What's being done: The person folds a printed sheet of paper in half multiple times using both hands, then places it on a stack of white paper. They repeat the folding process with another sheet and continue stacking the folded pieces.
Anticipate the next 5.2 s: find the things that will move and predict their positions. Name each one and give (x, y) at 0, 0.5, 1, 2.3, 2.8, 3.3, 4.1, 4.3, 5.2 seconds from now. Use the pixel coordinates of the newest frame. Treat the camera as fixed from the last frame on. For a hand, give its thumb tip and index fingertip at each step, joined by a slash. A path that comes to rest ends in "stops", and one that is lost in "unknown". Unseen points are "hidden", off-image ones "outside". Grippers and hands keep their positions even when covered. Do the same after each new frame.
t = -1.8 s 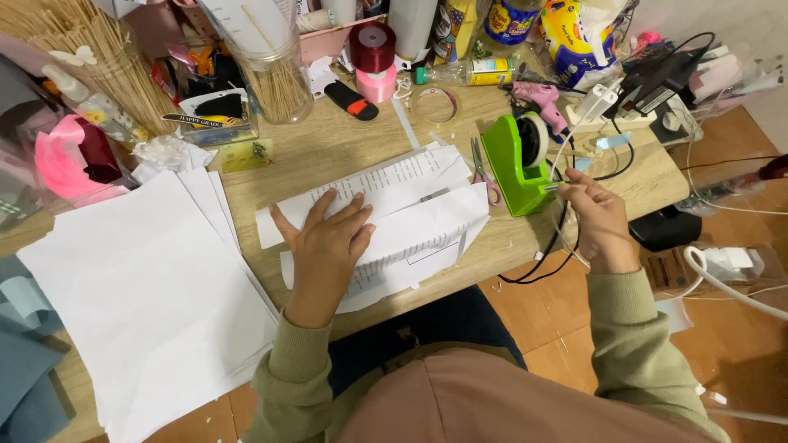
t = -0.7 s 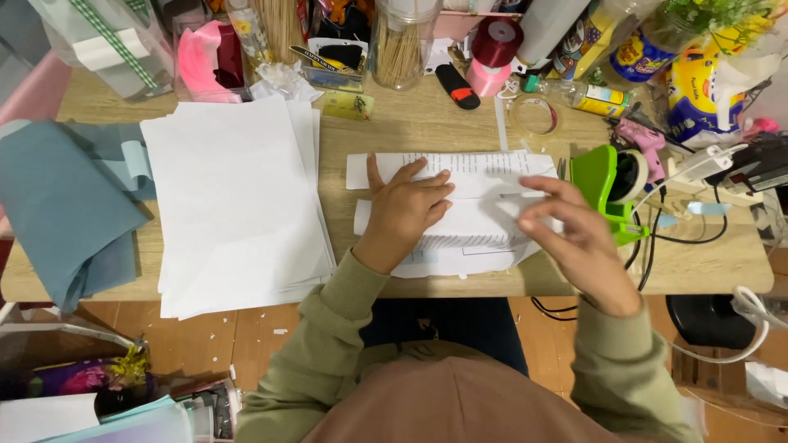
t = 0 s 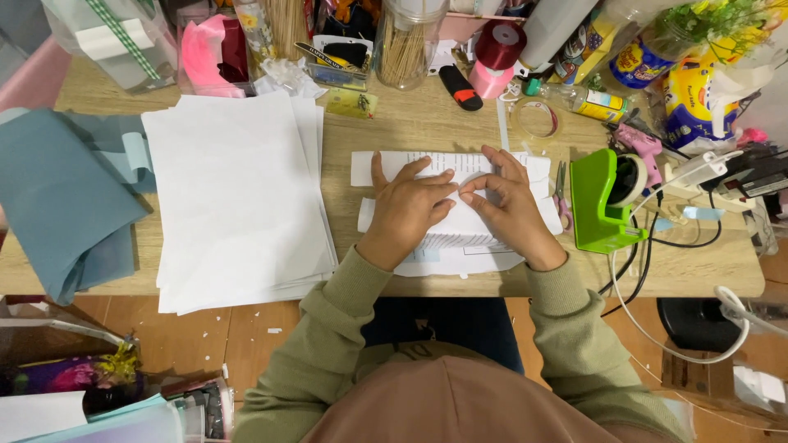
left hand: (453, 200)/(454, 186) (451, 204)/(452, 144) (451, 207)/(453, 148) (425, 212)/(450, 203) (443, 230)/(449, 206) (452, 230)/(450, 208) (399, 237)/(419, 169) (414, 273)/(404, 204) (419, 234)/(414, 214)
right hand: (463, 194)/(463, 193) (457, 187)/(472, 166) (462, 205)/(470, 162) (501, 231)/(489, 210) (488, 245)/(485, 217) (487, 243)/(489, 219) (487, 263)/(521, 206) (483, 264)/(519, 209) (471, 261)/(518, 211)

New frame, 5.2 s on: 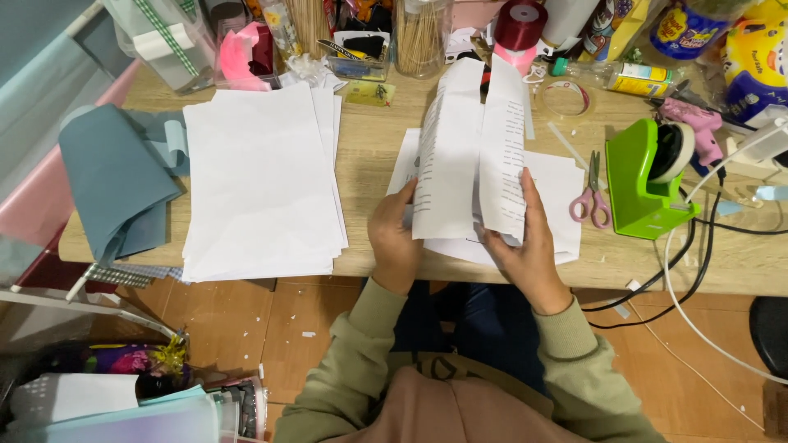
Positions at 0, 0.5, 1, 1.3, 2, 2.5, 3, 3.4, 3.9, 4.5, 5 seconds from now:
printed paper-wrapped package: (473, 154) (480, 158) (486, 157) (484, 159) (483, 159) (486, 154) (494, 154) (485, 157) (486, 153) (484, 141) (482, 140)
left hand: (424, 202)/(416, 178) (441, 221)/(419, 185) (432, 195)/(444, 163) (466, 143)/(494, 143) (458, 144)/(490, 144) (460, 143)/(493, 146) (455, 133)/(496, 125) (445, 218)/(434, 169) (456, 209)/(440, 162) (469, 206)/(441, 159) (478, 200)/(451, 163)
right hand: (481, 230)/(527, 169) (497, 226)/(547, 175) (516, 277)/(555, 250) (479, 256)/(492, 263) (470, 249)/(488, 272) (561, 218)/(573, 223) (591, 219)/(585, 203) (545, 201)/(541, 161) (543, 203)/(534, 160) (541, 205)/(531, 162) (522, 209)/(517, 156)

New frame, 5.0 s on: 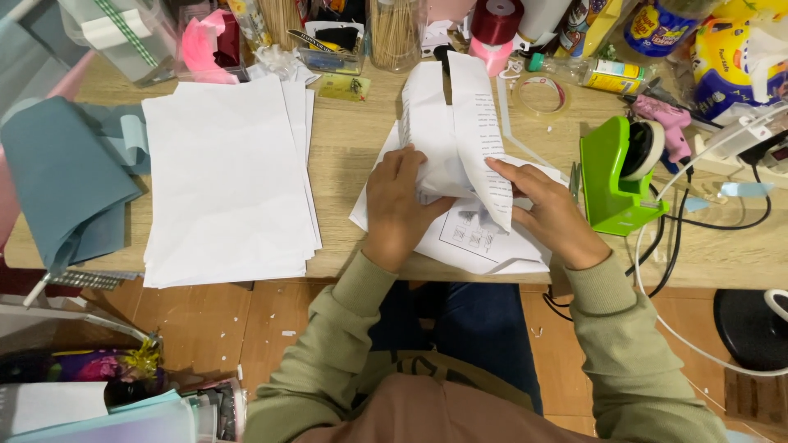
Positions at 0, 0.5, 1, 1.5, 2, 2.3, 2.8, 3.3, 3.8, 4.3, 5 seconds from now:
left hand: (453, 200)/(425, 163) (451, 197)/(424, 161) (446, 197)/(442, 168) (452, 187)/(455, 178) (460, 183)/(452, 181) (463, 202)/(451, 157) (451, 197)/(432, 140) (449, 208)/(435, 146) (450, 197)/(430, 138) (455, 195)/(435, 143) (456, 203)/(429, 140)
right hand: (496, 209)/(491, 157) (496, 200)/(476, 140) (503, 213)/(487, 160) (499, 220)/(483, 175) (486, 214)/(485, 173) (479, 211)/(485, 169) (487, 208)/(493, 144) (477, 200)/(490, 130) (467, 213)/(481, 143) (446, 195)/(457, 167) (467, 192)/(458, 187)

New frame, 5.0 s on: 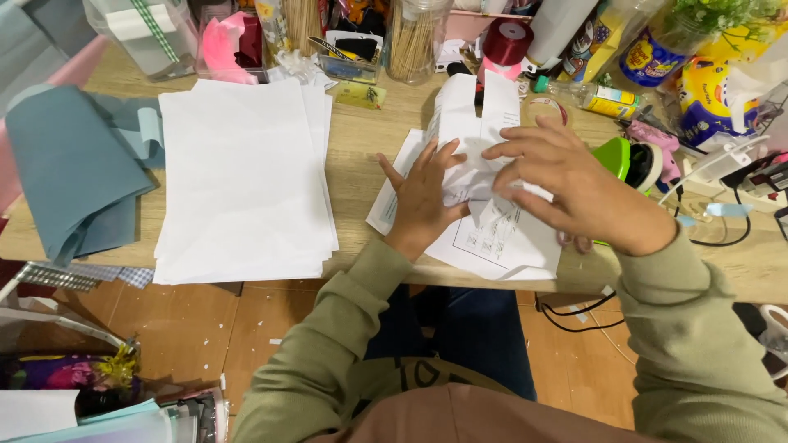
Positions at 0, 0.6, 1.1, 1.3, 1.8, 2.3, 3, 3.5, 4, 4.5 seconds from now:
printed paper-wrapped package: (474, 148) (476, 144) (483, 141) (482, 140) (482, 138) (483, 136) (482, 139) (482, 135) stops
left hand: (475, 209)/(456, 147) (477, 206)/(465, 160) (475, 199)/(471, 174) (480, 197)/(476, 185) (484, 194)/(476, 182) (478, 186)/(477, 185) (464, 205)/(470, 161) (481, 219)/(475, 181) (480, 192)/(476, 181) (481, 192)/(478, 180)
right hand: (506, 195)/(495, 190) (497, 175)/(505, 170) (506, 208)/(511, 170) (504, 201)/(507, 170) (492, 195)/(490, 183) (479, 194)/(488, 182) (477, 206)/(491, 184) (479, 190)/(486, 191) (485, 182)/(495, 176) (478, 173)/(484, 170)

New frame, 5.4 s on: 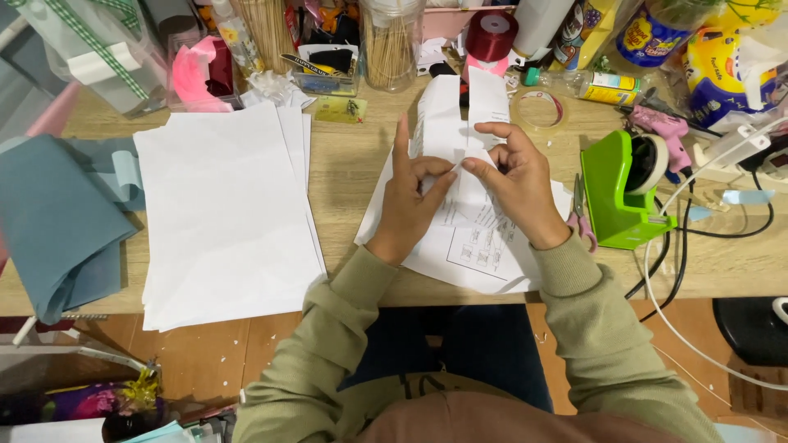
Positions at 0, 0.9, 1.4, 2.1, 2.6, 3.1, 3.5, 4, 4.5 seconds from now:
printed paper-wrapped package: (461, 148) (463, 142) (465, 137) (467, 147) (466, 144) (464, 135) (461, 139) (464, 137) (469, 133)
left hand: (452, 175)/(400, 117) (465, 207)/(472, 186) (469, 201)/(473, 180) (451, 214)/(470, 193) (465, 209)/(471, 188) (445, 205)/(423, 176) (442, 224)/(431, 157) (456, 207)/(436, 160) (466, 209)/(473, 193)
right hand: (467, 161)/(479, 126) (477, 175)/(472, 173) (470, 213)/(467, 163) (490, 226)/(475, 174) (465, 216)/(472, 167) (461, 207)/(469, 162) (457, 204)/(469, 160) (457, 210)/(467, 157) (471, 210)/(473, 156)

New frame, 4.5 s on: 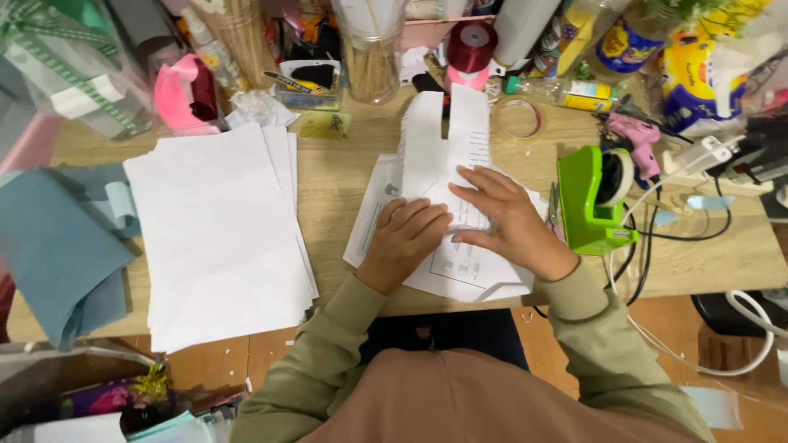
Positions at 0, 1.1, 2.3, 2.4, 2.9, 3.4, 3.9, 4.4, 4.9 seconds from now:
piece of clear tape: hidden (634, 204) (627, 234) (627, 233) (632, 258) (457, 170) (442, 171) stops
left hand: (446, 231)/(451, 218) (449, 227)/(453, 219) (437, 219)/(442, 226) (438, 217)/(444, 227) (438, 220)/(444, 226) (449, 220)/(457, 210) stops
right hand: (449, 236)/(449, 188) (640, 209)/(640, 215) (629, 243)/(638, 251) (629, 244)/(641, 253) (628, 269)/(633, 278) (461, 174)/(460, 171) (442, 172)/(442, 171) (441, 179)/(437, 168) (444, 180)/(441, 165)

